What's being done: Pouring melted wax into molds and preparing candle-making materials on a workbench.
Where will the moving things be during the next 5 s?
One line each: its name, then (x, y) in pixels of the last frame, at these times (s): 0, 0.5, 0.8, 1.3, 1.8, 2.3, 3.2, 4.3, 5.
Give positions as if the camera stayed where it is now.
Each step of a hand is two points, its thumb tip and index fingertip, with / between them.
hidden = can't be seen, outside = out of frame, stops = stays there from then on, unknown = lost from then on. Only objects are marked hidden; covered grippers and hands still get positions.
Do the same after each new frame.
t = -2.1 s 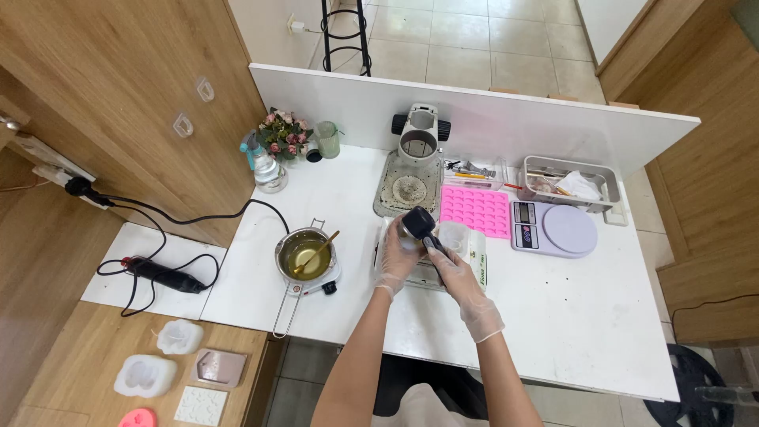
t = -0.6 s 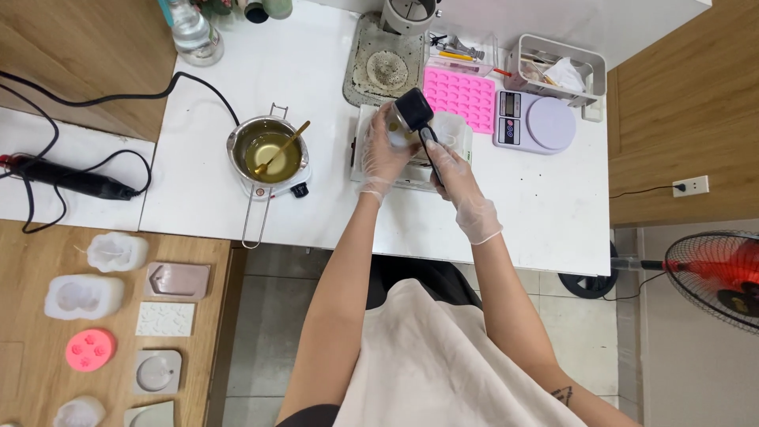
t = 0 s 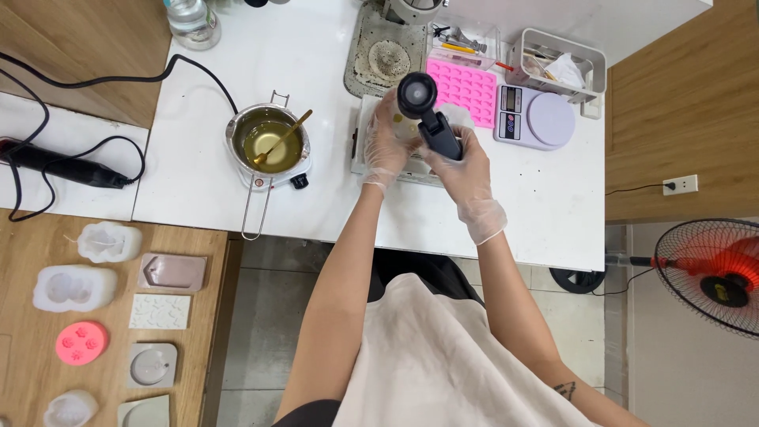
black handheld mini fan: (427, 114) (400, 136) (400, 139) (398, 142) (396, 134) (395, 133) (384, 135) (384, 140) (384, 141)
left hand: (429, 136)/(400, 87) (407, 147)/(382, 96) (407, 148)/(383, 107) (393, 142)/(382, 125) (375, 123)/(382, 126) (385, 148)/(389, 142) (368, 132)/(376, 137) (339, 134)/(357, 138) (353, 135)/(363, 138)
right hand: (425, 152)/(446, 131) (408, 174)/(428, 148) (401, 176)/(423, 152) (407, 178)/(421, 154) (400, 176)/(420, 158) (394, 173)/(417, 153) (390, 184)/(404, 155) (391, 186)/(404, 160) (392, 187)/(403, 162)

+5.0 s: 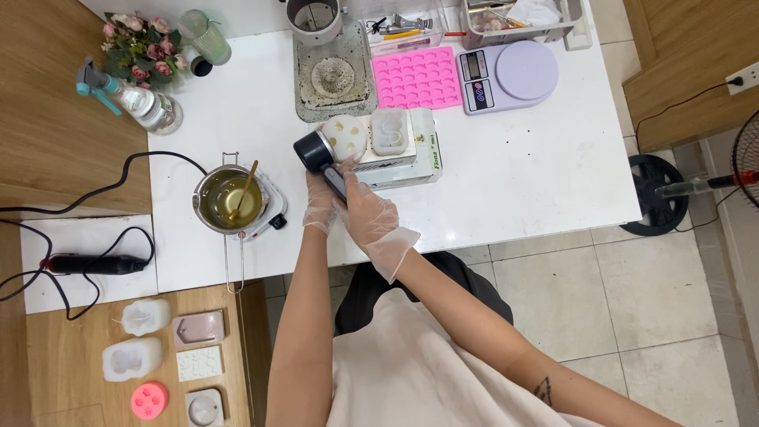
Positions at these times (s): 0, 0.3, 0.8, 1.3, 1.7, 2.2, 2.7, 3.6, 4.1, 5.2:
black handheld mini fan: (323, 164) (324, 163) (325, 164) (324, 163) (325, 165) (324, 166) (326, 167) (327, 163) (371, 129) (376, 126)
left hand: (313, 158)/(324, 157) (307, 156)/(323, 154) (326, 165)/(329, 159) (327, 165)/(335, 157) (332, 165)/(337, 158) (345, 179)/(334, 158) (343, 173)/(335, 157) (339, 167)/(336, 156) (364, 162)/(323, 126) (372, 149)/(320, 120)
right hand: (342, 204)/(350, 176) (340, 202)/(350, 175) (338, 204)/(352, 176) (336, 202)/(352, 175) (336, 201)/(352, 177) (338, 201)/(352, 176) (347, 204)/(350, 174) (350, 202)/(356, 172) (369, 157)/(374, 158) (387, 164)/(373, 170)

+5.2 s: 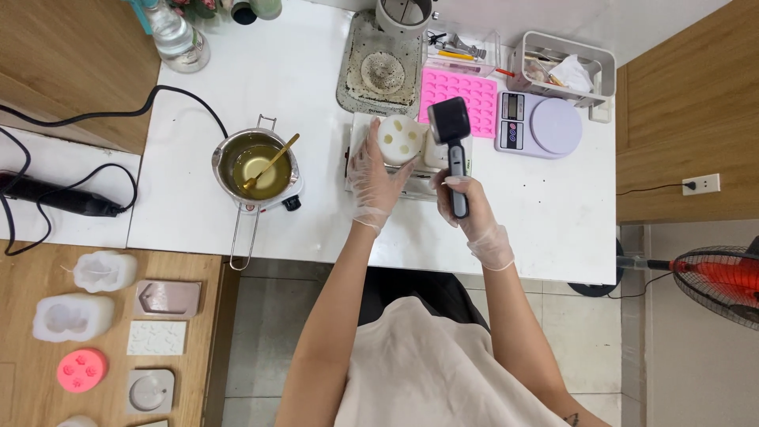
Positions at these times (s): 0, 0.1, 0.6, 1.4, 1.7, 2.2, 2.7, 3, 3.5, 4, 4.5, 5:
black handheld mini fan: (453, 142) (434, 141) (416, 137) (409, 154) (435, 150) (417, 142) (412, 149) (414, 147) (415, 149) (415, 149) (416, 145) (439, 143)
left hand: (420, 160)/(377, 117) (418, 161)/(378, 117) (413, 172)/(377, 117) (403, 174)/(381, 116) (423, 164)/(385, 116) (406, 166)/(383, 125) (404, 167)/(388, 128) (406, 166)/(390, 128) (408, 166)/(388, 121) (411, 156)/(383, 114) (412, 164)/(393, 124) (414, 172)/(388, 117)
right hand: (455, 182)/(434, 183) (438, 180)/(421, 186) (401, 176)/(411, 184) (394, 190)/(406, 197) (418, 185)/(429, 191) (402, 179)/(413, 186) (399, 188)/(412, 192) (401, 187)/(413, 191) (402, 189)/(414, 192) (402, 188)/(414, 191) (401, 183)/(413, 188) (419, 177)/(431, 183)

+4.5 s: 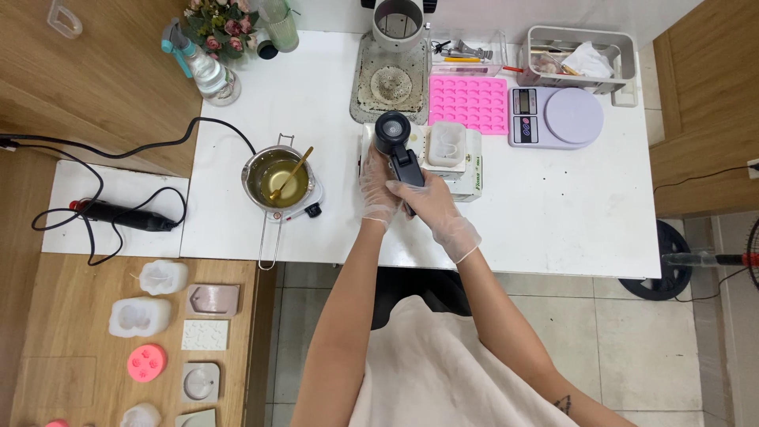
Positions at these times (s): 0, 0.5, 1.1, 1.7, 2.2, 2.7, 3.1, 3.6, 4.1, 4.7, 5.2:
black handheld mini fan: (400, 151) (421, 147) (395, 153) (410, 159) (420, 156) (413, 160) (413, 154) (402, 157) (426, 154) (403, 145) (406, 142)
right hand: (388, 187)/(401, 190) (404, 180)/(418, 185) (386, 191)/(400, 194) (417, 176)/(419, 185) (425, 158)/(419, 173) (413, 151)/(405, 171) (413, 152)/(406, 161) (401, 158)/(399, 164) (427, 150)/(421, 161) (405, 143)/(400, 152) (407, 138)/(402, 157)

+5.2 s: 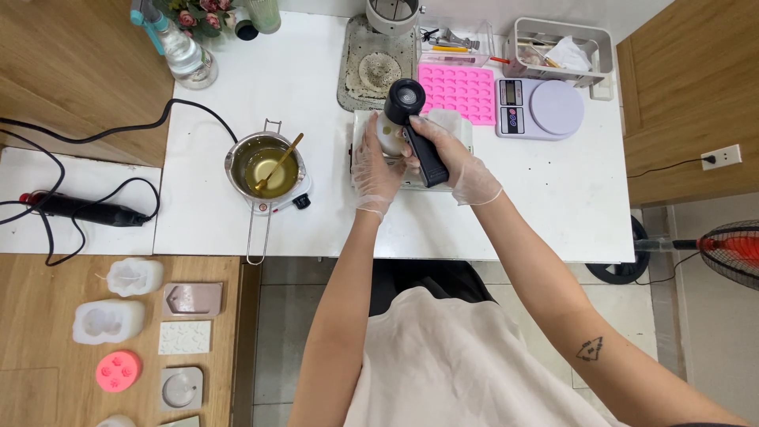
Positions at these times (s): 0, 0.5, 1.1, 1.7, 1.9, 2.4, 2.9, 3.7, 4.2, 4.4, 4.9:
black handheld mini fan: (413, 122) (422, 141) (408, 132) (411, 130) (411, 131) (406, 137) (407, 140) (401, 151) (399, 152) stops
left hand: (409, 159)/(376, 112) (410, 158)/(376, 111) (406, 165)/(376, 112) (406, 161)/(377, 112) (406, 162)/(376, 112) (403, 159)/(376, 112) (400, 164)/(377, 113) (399, 155)/(379, 121) (408, 158)/(378, 131) (394, 158)/(382, 138) (403, 170)/(379, 139)
right hand: (414, 118)/(408, 138) (423, 138)/(419, 149) (409, 128)/(403, 143) (413, 128)/(408, 134) (414, 130)/(406, 134) (406, 135)/(402, 141) (406, 138)/(401, 145) (400, 153)/(400, 155) (396, 158)/(396, 155) (395, 156)/(394, 151) (392, 157)/(391, 150)

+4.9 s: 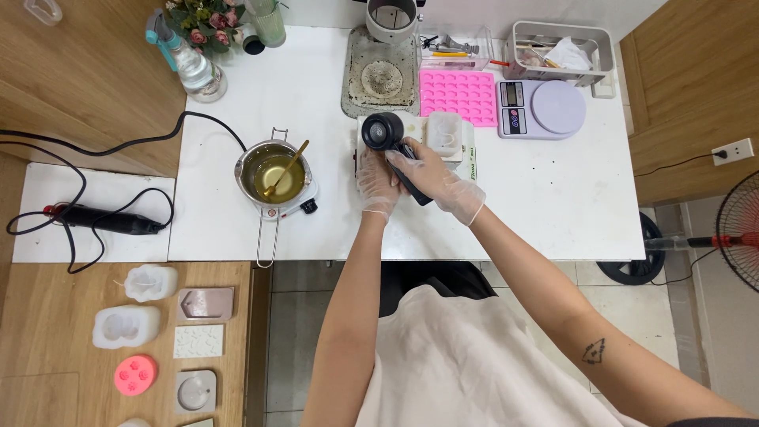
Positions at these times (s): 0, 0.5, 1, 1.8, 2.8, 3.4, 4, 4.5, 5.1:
black handheld mini fan: (394, 149) (370, 152) (381, 142) (383, 147) (384, 152) (384, 153) (382, 152) (381, 154) (375, 157)
left hand: (404, 174)/(379, 144) (387, 164)/(374, 149) (398, 161)/(376, 146) (396, 173)/(375, 149) (387, 172)/(373, 157) (391, 174)/(382, 157) (389, 189)/(378, 174) (368, 213)/(357, 198) (366, 216)/(352, 201)
right hand: (389, 159)/(389, 153) (378, 177)/(385, 158) (380, 163)/(393, 152) (383, 162)/(393, 158) (388, 172)/(394, 161) (386, 173)/(395, 168) (385, 168)/(393, 167) (384, 170)/(392, 169) (379, 175)/(389, 174)

